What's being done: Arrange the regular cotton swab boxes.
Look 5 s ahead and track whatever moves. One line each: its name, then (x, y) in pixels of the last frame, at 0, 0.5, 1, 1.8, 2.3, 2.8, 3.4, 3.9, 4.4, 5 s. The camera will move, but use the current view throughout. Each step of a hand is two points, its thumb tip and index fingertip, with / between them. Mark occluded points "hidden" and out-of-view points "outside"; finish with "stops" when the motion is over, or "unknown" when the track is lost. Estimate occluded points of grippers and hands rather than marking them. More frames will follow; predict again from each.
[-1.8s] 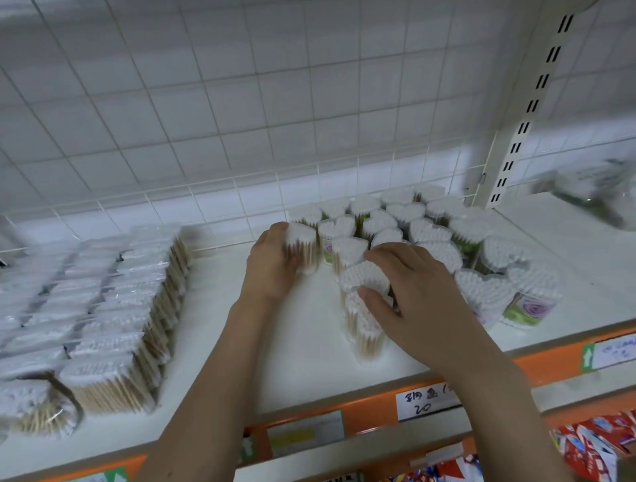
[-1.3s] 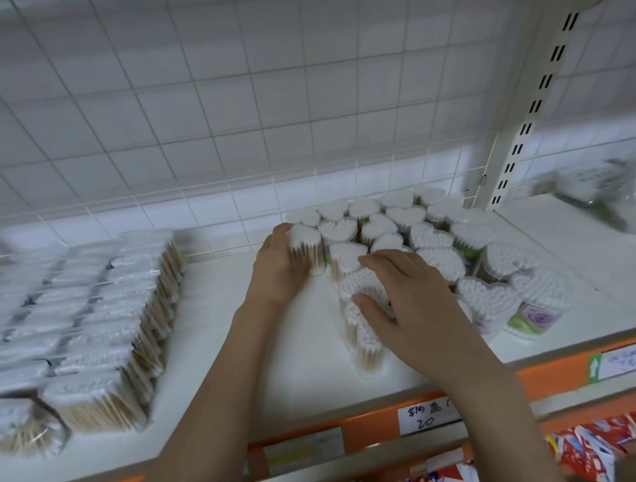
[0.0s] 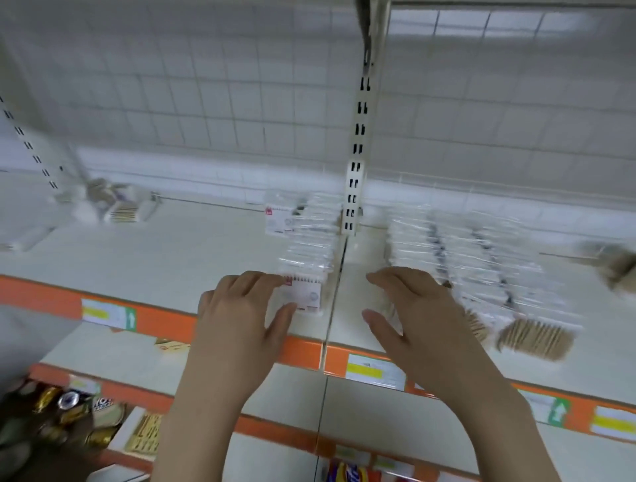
flat cotton swab pack: (28, 238) (28, 238) (28, 238) (28, 238) (35, 242) (34, 239) (67, 216) (141, 220) (198, 237) (205, 242)
flat cotton swab pack: (125, 212) (125, 212) (125, 212) (125, 212) (125, 212) (125, 210) (120, 210) (184, 233) (258, 219) (274, 224)
left hand: (286, 312)/(281, 288) (241, 289)/(236, 268) (87, 287)/(89, 271) (12, 229)/(12, 216) (13, 224)/outside (17, 232)/(0, 233) (38, 208)/(53, 192) (118, 213)/(129, 201) (181, 226)/(195, 216) (191, 232)/(203, 219)
right hand: (368, 313)/(369, 278) (300, 281)/(298, 248) (153, 279)/(162, 249) (103, 225)/(116, 205) (125, 209)/(145, 190) (126, 212)/(135, 211) (117, 216)/(134, 215) (190, 231)/(197, 220) (267, 213)/(269, 198) (286, 214)/(280, 201)

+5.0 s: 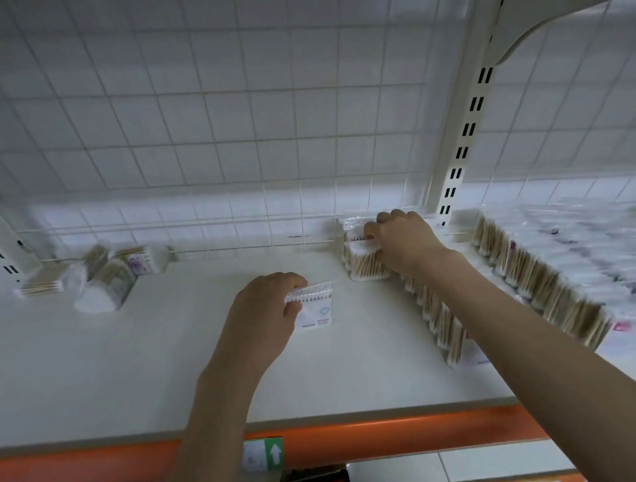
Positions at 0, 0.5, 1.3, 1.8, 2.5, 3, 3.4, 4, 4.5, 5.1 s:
flat cotton swab pack: (311, 306) (333, 302) (386, 267) (374, 272) stops
flat cotton swab pack: (45, 280) (45, 280) (45, 280) (45, 280) (45, 280) (43, 279) (65, 279) (38, 278) (24, 280) (177, 299)
flat cotton swab pack: (89, 266) (89, 266) (89, 266) (89, 266) (89, 266) (89, 266) (80, 280) (51, 257) (107, 288) (270, 319)
left hand: (294, 298)/(304, 277) (315, 292)/(325, 275) (372, 251)/(376, 236) (348, 257)/(344, 222) (93, 290)/(86, 268) (10, 283)/(12, 263) (54, 272)/(35, 280) (35, 291)/(17, 259) (30, 300)/(6, 289) (177, 316)/(169, 300)
right hand: (384, 244)/(367, 230) (385, 242)/(377, 221) (429, 242)/(424, 223) (386, 245)/(383, 228) (157, 281)/(159, 260) (96, 254)/(88, 237) (89, 268)/(68, 258) (66, 250)/(56, 240) (118, 296)/(105, 276) (279, 330)/(273, 299)

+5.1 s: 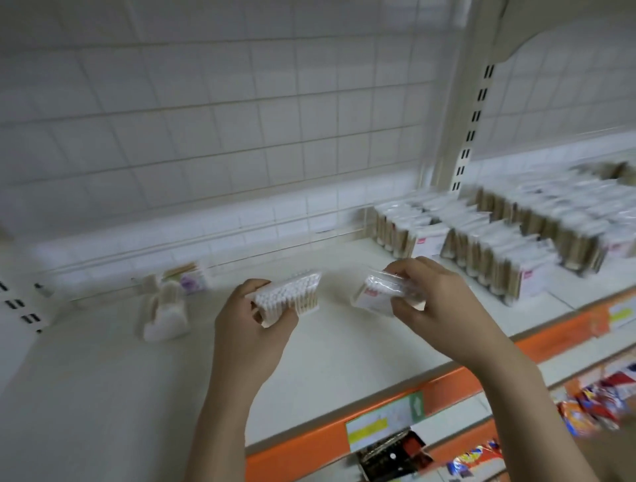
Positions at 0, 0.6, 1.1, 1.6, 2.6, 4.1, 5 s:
flat cotton swab pack: (288, 296) (349, 257) (369, 263) (416, 271) (422, 261) stops
flat cotton swab pack: (384, 293) (434, 245) (428, 248) (439, 242) hidden hidden hidden
heart-shaped cotton swab box: (166, 313) (166, 313) (166, 313) (166, 313) (166, 313) (164, 301) (433, 266)
heart-shaped cotton swab box: (186, 279) (186, 279) (186, 279) (186, 279) (186, 279) (189, 283) (555, 256)
left hand: (291, 312)/(285, 297) (356, 265)/(351, 236) (374, 268)/(374, 243) (417, 273)/(426, 250) (391, 255)/(370, 232) (183, 315)/(149, 313) (445, 274)/(413, 230)
right hand: (395, 301)/(381, 276) (445, 230)/(426, 220) (433, 226)/(418, 218) (448, 224)/(431, 204) (436, 226)/(418, 216) (206, 289)/(190, 261) (561, 283)/(553, 226)

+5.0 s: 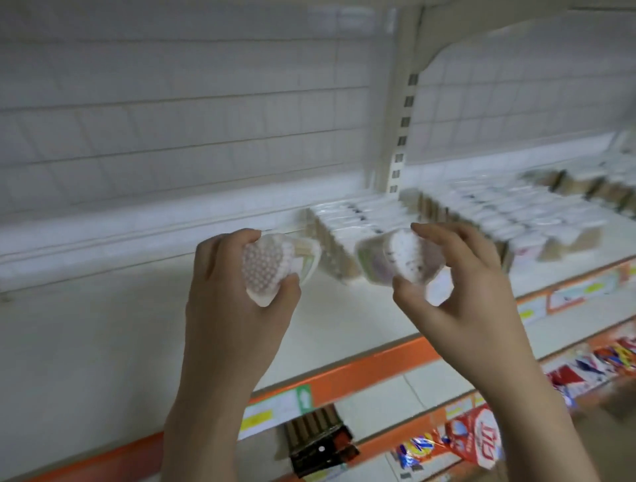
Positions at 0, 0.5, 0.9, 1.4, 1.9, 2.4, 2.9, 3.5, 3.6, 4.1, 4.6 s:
heart-shaped cotton swab box: (276, 264) (619, 265) (593, 197) (632, 170) outside (633, 185) (634, 192) outside outside stops
heart-shaped cotton swab box: (397, 257) outside outside outside outside (597, 178) (592, 189) (592, 182) stops
left hand: (295, 273)/(266, 231) (599, 276)/(569, 231) (582, 211)/(558, 175) (621, 180)/(598, 153) outside (629, 196)/(609, 172) (635, 200)/(613, 176) outside/(622, 180) outside/(622, 181) (633, 201)/(605, 178) outside
right hand: (397, 283)/(402, 230) outside outside outside outside (600, 183)/(586, 167) (596, 188)/(582, 178) outside outside outside outside

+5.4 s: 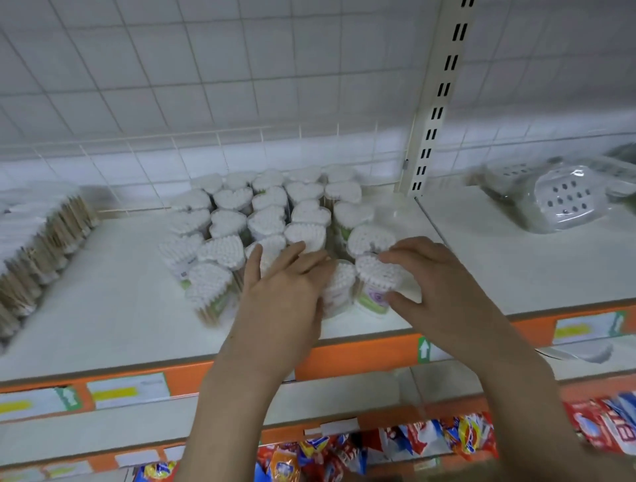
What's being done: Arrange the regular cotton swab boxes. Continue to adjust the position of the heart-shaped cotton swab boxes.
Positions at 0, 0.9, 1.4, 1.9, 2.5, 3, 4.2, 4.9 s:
heart-shaped cotton swab box: (305, 237) (305, 237) (314, 235) (314, 241) (313, 238) (318, 238) (322, 242) (316, 248)
left hand: (317, 289)/(340, 246) (324, 305)/(333, 260) (321, 239)/(332, 212) (306, 242)/(336, 223) (323, 243)/(315, 217) (316, 243)/(327, 221) (337, 243)/(339, 224) (327, 213)/(320, 209)
right hand: (384, 293)/(375, 258) (383, 293)/(377, 254) (369, 246)/(349, 231) (352, 239)/(367, 223) (354, 210)/(393, 212) (355, 230)/(365, 213) (355, 247)/(363, 230) (340, 214)/(350, 196)

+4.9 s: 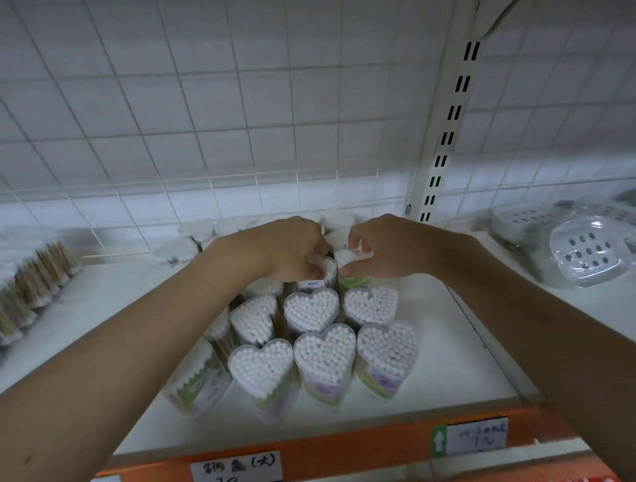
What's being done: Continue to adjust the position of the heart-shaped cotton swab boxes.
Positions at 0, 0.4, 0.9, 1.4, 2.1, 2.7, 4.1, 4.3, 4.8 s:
heart-shaped cotton swab box: (354, 266) (355, 263) (370, 249) (381, 242) (376, 232) (372, 255) (360, 270) stops
left hand: (324, 268)/(316, 262) (340, 262)/(300, 259) (335, 267)/(302, 268) (333, 267)/(303, 266) (329, 268)/(305, 264) (327, 271)/(314, 253) (324, 280)/(301, 269) (327, 272)/(305, 264) (308, 234)/(306, 216)
right hand: (339, 270)/(349, 247) (339, 278)/(347, 248) (356, 258)/(347, 228) (381, 273)/(373, 208) (370, 261)/(378, 212) (357, 279)/(356, 236) (349, 280)/(338, 256) (349, 272)/(340, 256) (344, 234)/(333, 221)

